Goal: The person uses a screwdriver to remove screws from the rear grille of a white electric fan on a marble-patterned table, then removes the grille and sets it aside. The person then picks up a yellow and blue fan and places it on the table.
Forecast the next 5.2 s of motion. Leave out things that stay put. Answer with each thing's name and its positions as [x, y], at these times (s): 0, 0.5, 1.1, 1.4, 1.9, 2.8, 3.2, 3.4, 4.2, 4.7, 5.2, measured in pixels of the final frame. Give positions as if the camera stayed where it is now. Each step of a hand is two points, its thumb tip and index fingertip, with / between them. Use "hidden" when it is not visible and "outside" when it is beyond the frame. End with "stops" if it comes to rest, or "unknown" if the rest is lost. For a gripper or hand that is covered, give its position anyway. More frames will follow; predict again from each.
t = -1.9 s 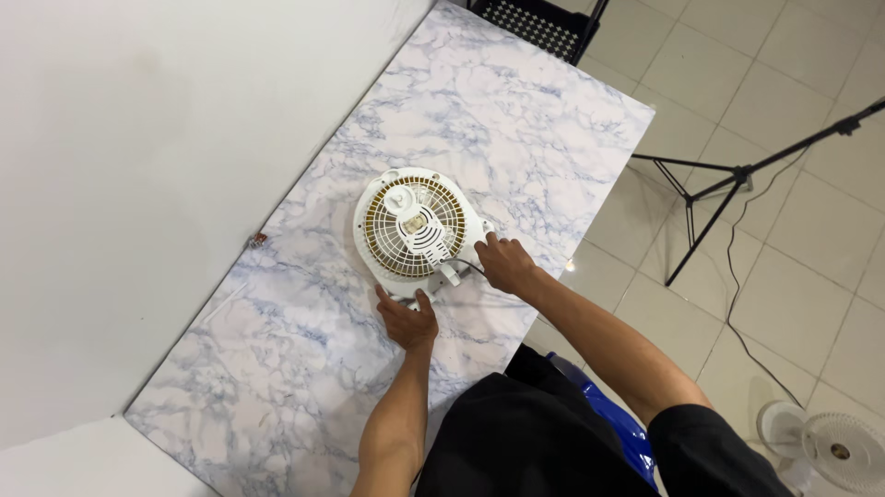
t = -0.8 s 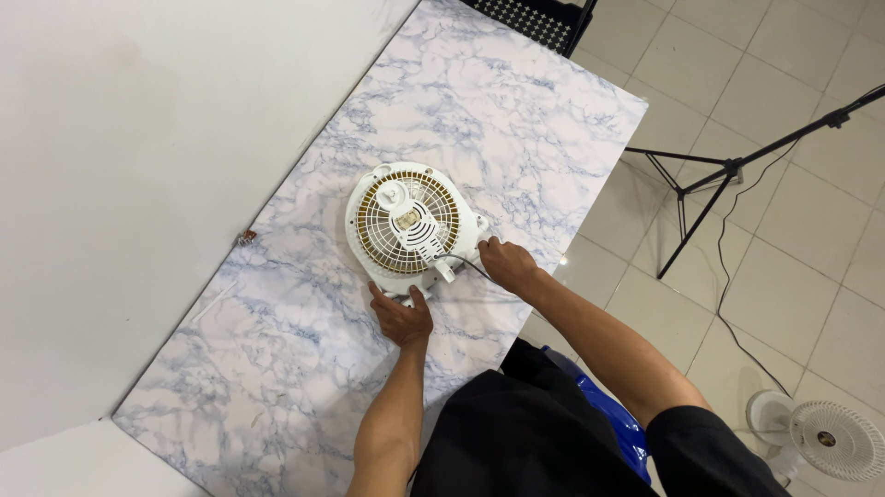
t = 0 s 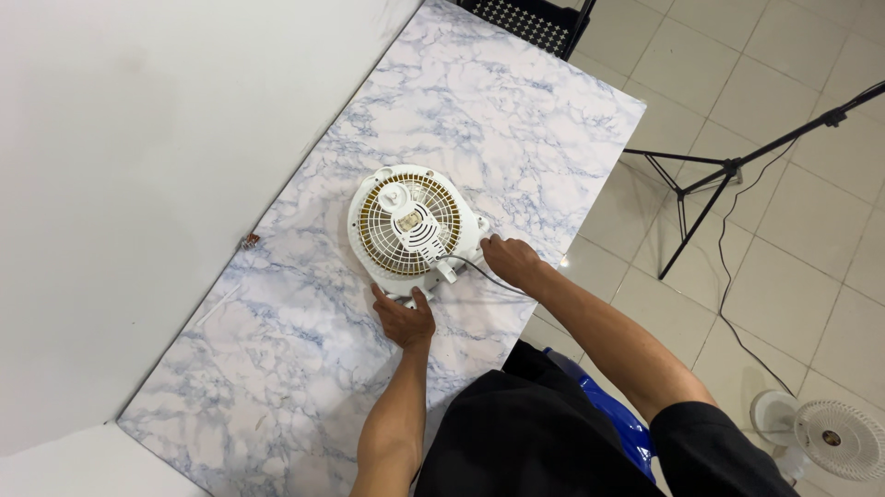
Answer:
right hand: [494, 257]/[495, 248] [495, 259]/[498, 245] [494, 257]/[495, 261] [490, 268]/[491, 250] [487, 252]/[501, 261] [475, 255]/[500, 262] [499, 263]/[501, 254] [484, 256]/[500, 252] [490, 261]/[501, 254] [483, 258]/[509, 257] [493, 256]/[514, 259]

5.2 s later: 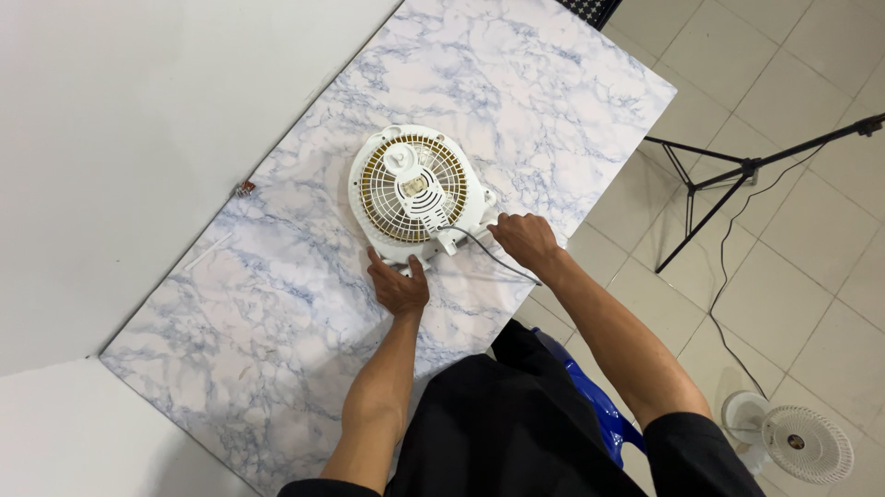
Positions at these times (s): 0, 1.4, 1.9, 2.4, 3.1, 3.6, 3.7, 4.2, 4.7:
black-handled screwdriver: [487, 229] [492, 224] hidden hidden [491, 226] [490, 225] [500, 223] [467, 232] [450, 301]
left hand: [414, 257]/[367, 248] [415, 259]/[369, 249] [416, 258]/[369, 248] [417, 259]/[371, 249] [417, 256]/[371, 248] [415, 252]/[370, 243] [419, 252]/[373, 241] [430, 275]/[424, 266] [450, 304]/[443, 300]
right hand: [490, 229]/[511, 234] [499, 239]/[500, 231] [484, 225]/[507, 228] [489, 223]/[505, 229] [504, 234]/[508, 232] [491, 220]/[514, 241] [500, 212]/[519, 230] [484, 235]/[481, 241] [458, 303]/[453, 297]

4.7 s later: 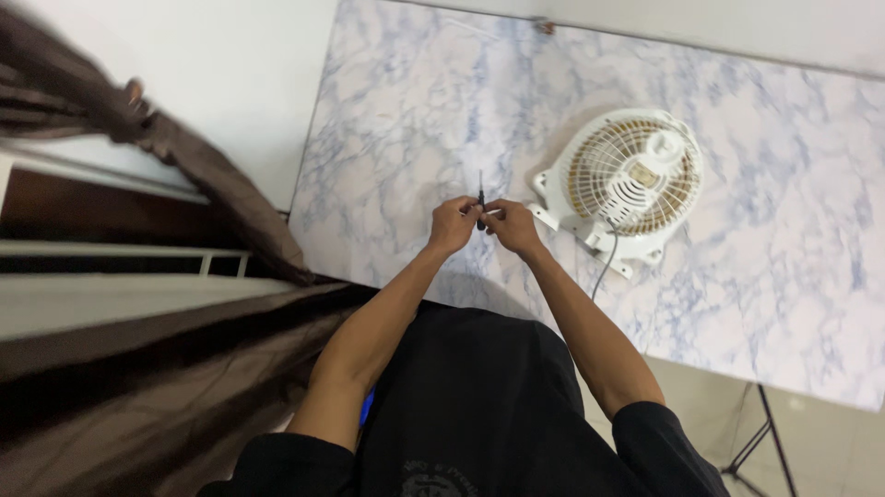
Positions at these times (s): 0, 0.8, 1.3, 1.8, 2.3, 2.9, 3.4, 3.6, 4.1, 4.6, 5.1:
white electric fan with yellow front: [629, 184] [629, 184] [629, 184] [629, 184] [629, 184] [629, 184] [606, 153] [611, 157] [620, 157] [621, 168] [618, 177]
black-handled screwdriver: [481, 206] [482, 215] [482, 207] [485, 199] [468, 179] [468, 179] hidden hidden hidden hidden hidden
left hand: [478, 208]/[478, 203] [474, 210]/[477, 207] [414, 138]/[417, 130] [417, 126]/[424, 119] [455, 109]/[458, 101] [554, 88]/[559, 101] [563, 95]/[560, 105] [553, 96]/[559, 102] [564, 84]/[568, 99] [571, 94]/[573, 110] [579, 96]/[578, 116]
right hand: [483, 216]/[484, 212] [477, 217]/[494, 212] [479, 185]/[493, 186] [478, 168]/[488, 173] [502, 149]/[506, 152] [693, 158]/[688, 170] [668, 169]/[655, 171] [685, 172]/[671, 169] [709, 158]/[666, 155] [715, 165]/[669, 161] [705, 178]/[666, 175]

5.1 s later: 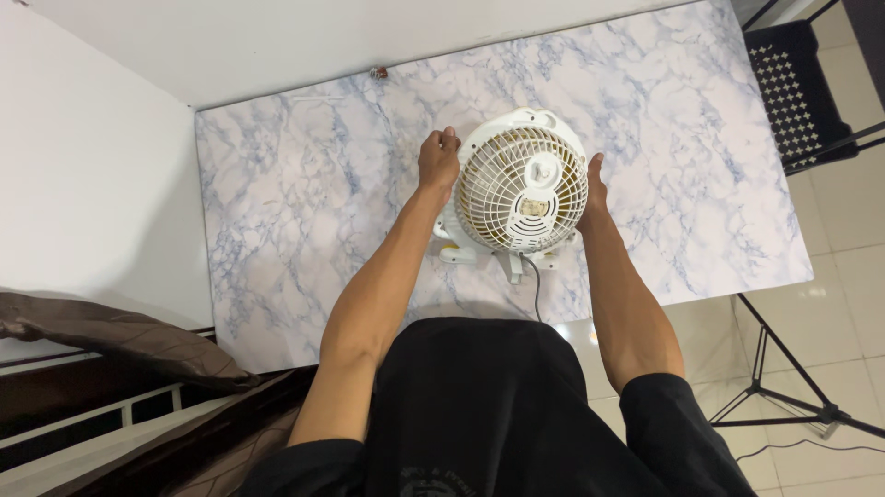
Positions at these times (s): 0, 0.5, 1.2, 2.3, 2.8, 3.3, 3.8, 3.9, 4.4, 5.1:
left hand: [450, 128]/[458, 146] [440, 134]/[446, 144] [438, 137]/[445, 146] [448, 157]/[452, 147] [459, 159]/[464, 154] [460, 164]/[466, 160] [459, 170]/[466, 168] [457, 171]/[467, 166] [425, 195]/[409, 195] [383, 240]/[381, 245]
right hand: [600, 158]/[567, 166] [583, 163]/[561, 160] [585, 154]/[557, 161] [578, 169]/[557, 182] [575, 168]/[554, 181] [575, 170]/[554, 188] [575, 172]/[554, 191] [575, 173]/[555, 190] [578, 172]/[559, 184] [578, 161]/[573, 167]

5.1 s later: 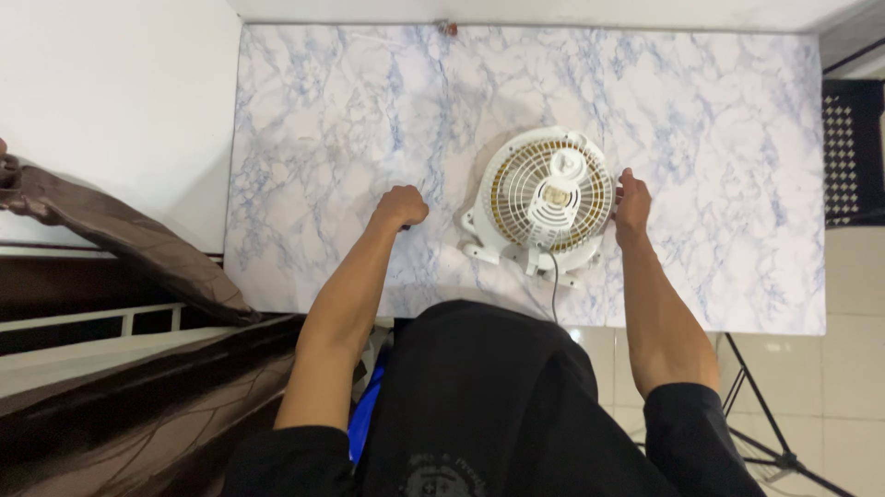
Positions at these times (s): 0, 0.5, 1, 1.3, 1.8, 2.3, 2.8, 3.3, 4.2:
white electric fan with yellow front: [545, 200] [545, 200] [546, 203] [545, 204] [541, 211] [541, 222] stops
black-handled screwdriver: [405, 225] [492, 137] [503, 141] [506, 142] hidden hidden hidden hidden hidden
left hand: [415, 210]/[410, 215] [487, 144]/[486, 146] [502, 142]/[495, 148] [502, 142]/[495, 146] [502, 149]/[498, 149] [509, 163]/[515, 155] [525, 157]/[530, 144] [524, 155]/[524, 155] [519, 165]/[517, 164]
right hand: [627, 173]/[618, 179] [565, 93]/[570, 90] [524, 135]/[527, 134] [524, 137]/[530, 138] [525, 140]/[530, 142] [537, 151]/[538, 148] [538, 154]/[538, 149] [536, 154]/[538, 153] [534, 160]/[537, 157]

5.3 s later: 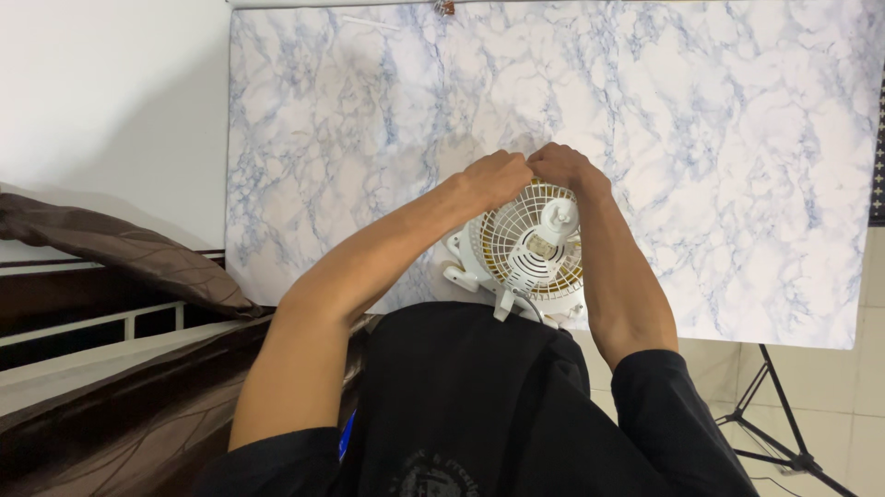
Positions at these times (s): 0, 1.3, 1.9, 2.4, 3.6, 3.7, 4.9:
left hand: [512, 187]/[508, 188] [513, 191]/[510, 192] [513, 187]/[517, 168] [503, 193]/[505, 187] [512, 187]/[504, 182] [507, 191]/[504, 183] [505, 196]/[507, 188]

